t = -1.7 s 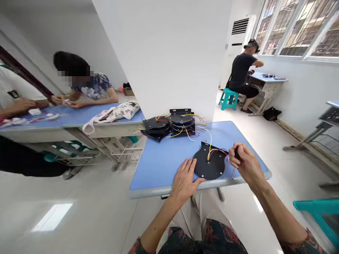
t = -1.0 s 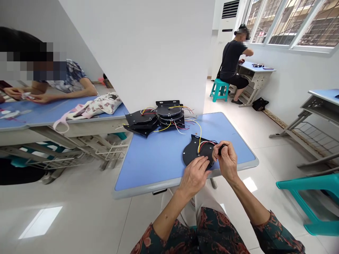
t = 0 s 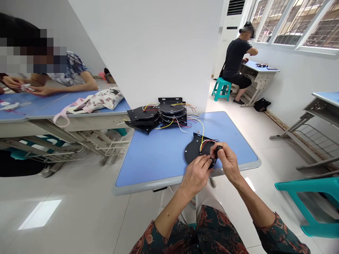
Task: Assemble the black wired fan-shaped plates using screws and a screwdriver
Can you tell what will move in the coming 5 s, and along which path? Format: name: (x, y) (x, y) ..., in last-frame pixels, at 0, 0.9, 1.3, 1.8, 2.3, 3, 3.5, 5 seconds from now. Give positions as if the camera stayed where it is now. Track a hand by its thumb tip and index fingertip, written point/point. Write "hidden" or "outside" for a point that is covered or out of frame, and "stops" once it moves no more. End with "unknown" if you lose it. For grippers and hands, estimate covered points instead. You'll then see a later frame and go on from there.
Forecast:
black fan-shaped plate with wires: (200, 152) (201, 131) stops
black-handled screwdriver: (217, 153) (215, 127) (214, 125) (215, 127) (212, 128) stops
left hand: (213, 169)/(214, 160) (213, 140)/(214, 141) (213, 140)/(214, 141) (213, 141)/(212, 142) (210, 144)/(206, 144) stops
right hand: (219, 149)/(213, 152) (215, 122)/(209, 126) (208, 124)/(208, 123) (212, 126)/(208, 122) (211, 127)/(208, 126) (210, 126)/(210, 125) (211, 126)/(208, 122) (211, 127)/(206, 125)

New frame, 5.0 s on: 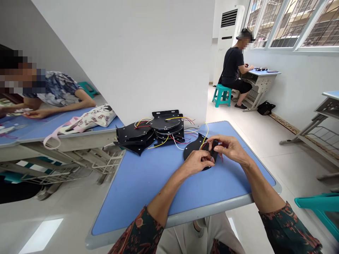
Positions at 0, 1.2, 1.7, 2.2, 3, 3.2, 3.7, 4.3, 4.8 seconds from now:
black-handled screwdriver: (214, 148) (218, 145) (208, 141) (222, 138) (221, 137) (221, 138) (219, 139) (220, 140) (218, 138)
left hand: (214, 165)/(211, 165) (154, 160)/(155, 162) (189, 149)/(195, 147) (201, 149)/(202, 148) (209, 151)/(215, 148) (209, 151)/(215, 148) (214, 149)/(217, 149) stops
right hand: (212, 148)/(205, 143) (219, 136)/(216, 131) (210, 136)/(207, 130) (222, 134)/(221, 130) (220, 134)/(218, 131) (220, 134)/(217, 132) (218, 137)/(216, 136) (220, 135)/(215, 134) (216, 136)/(217, 136)

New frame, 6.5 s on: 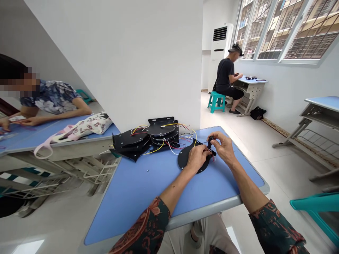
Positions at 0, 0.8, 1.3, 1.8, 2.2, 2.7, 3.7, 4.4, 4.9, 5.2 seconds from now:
black fan-shaped plate with wires: (194, 157) (194, 157) (194, 157) (195, 157) (195, 157) (195, 157) (195, 157) (197, 163) (193, 182) (193, 179)
black-handled screwdriver: (210, 143) (209, 142) (208, 142) (208, 141) (210, 140) (211, 140) (217, 138) (223, 135) (202, 140) (200, 132)
left hand: (209, 152)/(209, 154) (207, 151)/(210, 154) (209, 151)/(208, 153) (208, 151)/(209, 153) (209, 152)/(211, 154) (209, 154)/(209, 155) (149, 169)/(150, 169) (198, 159)/(204, 162) (197, 164)/(199, 171) (200, 168)/(197, 171)
right hand: (212, 140)/(209, 139) (210, 139)/(205, 133) (209, 140)/(205, 134) (208, 140)/(204, 133) (211, 139)/(206, 132) (212, 139)/(208, 132) (219, 134)/(220, 128) (229, 131)/(229, 126) (200, 137)/(199, 131) (199, 127)/(198, 121)

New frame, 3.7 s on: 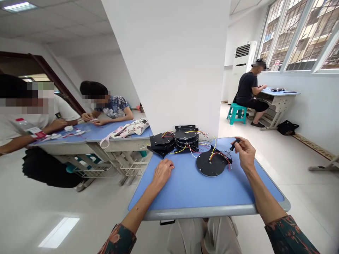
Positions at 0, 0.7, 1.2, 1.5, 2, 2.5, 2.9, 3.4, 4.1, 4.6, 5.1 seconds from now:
black fan-shaped plate with wires: (211, 162) (213, 167) (209, 182) (209, 180) (210, 179) (210, 181) (210, 181) stops
black-handled screwdriver: (233, 146) (238, 144) (219, 146) (218, 139) (216, 148) (212, 151) stops
left hand: (172, 167)/(172, 167) (214, 165)/(219, 169) (213, 168)/(214, 175) (215, 173)/(213, 175) (209, 166)/(211, 171) (208, 169)/(210, 165) (209, 169)/(210, 165) (210, 163)/(213, 163) (214, 163)/(212, 165) stops
right hand: (234, 143)/(236, 138) (244, 141)/(245, 137) (217, 143)/(216, 138) (216, 134)/(216, 130) (217, 144)/(219, 140) (212, 149)/(211, 144) (211, 149)/(210, 145) (209, 150)/(210, 148) (210, 149)/(210, 150) (207, 148)/(211, 147) (211, 148)/(210, 147)

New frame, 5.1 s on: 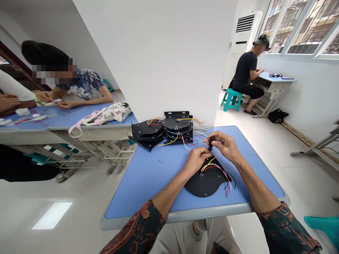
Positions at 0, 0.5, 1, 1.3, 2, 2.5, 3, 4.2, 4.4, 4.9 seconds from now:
black fan-shaped plate with wires: (204, 177) (205, 177) (204, 177) (204, 178) (204, 177) (203, 177) (203, 177) (203, 174) (203, 174) (210, 172)
black-handled screwdriver: (211, 144) (210, 145) (210, 144) (209, 144) (209, 143) (209, 143) (210, 143) (216, 139) (217, 138) (218, 137)
left hand: (210, 155)/(210, 158) (211, 156)/(207, 157) (211, 156)/(208, 157) (211, 156)/(209, 157) (209, 155)/(208, 157) (210, 156)/(210, 157) (206, 157)/(209, 158) (158, 166)/(161, 166) (167, 164)/(168, 160) (201, 165)/(201, 154)
right hand: (210, 141)/(207, 139) (209, 141)/(205, 138) (206, 142)/(204, 137) (209, 141)/(204, 136) (208, 142)/(204, 136) (210, 141)/(205, 134) (209, 141)/(206, 133) (218, 134)/(219, 128) (219, 134)/(219, 128) (221, 132)/(221, 127)

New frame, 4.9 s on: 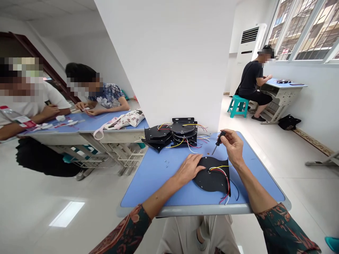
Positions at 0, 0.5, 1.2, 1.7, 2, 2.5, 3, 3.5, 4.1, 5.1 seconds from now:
black-handled screwdriver: (219, 141) (215, 143) (213, 145) stops
left hand: (203, 167)/(204, 157) (214, 197)/(214, 179) (203, 150)/(205, 148) (204, 156)/(209, 153) (205, 156)/(210, 155) (205, 156)/(211, 157) (208, 155)/(211, 158) stops
right hand: (221, 137)/(222, 132) (216, 139)/(217, 135) (214, 142)/(214, 137) (213, 143)/(212, 139) (212, 144)/(210, 140) (211, 145)/(208, 141) (208, 143)/(207, 142) (209, 144)/(209, 138) (212, 144)/(206, 143) (211, 145)/(207, 138)

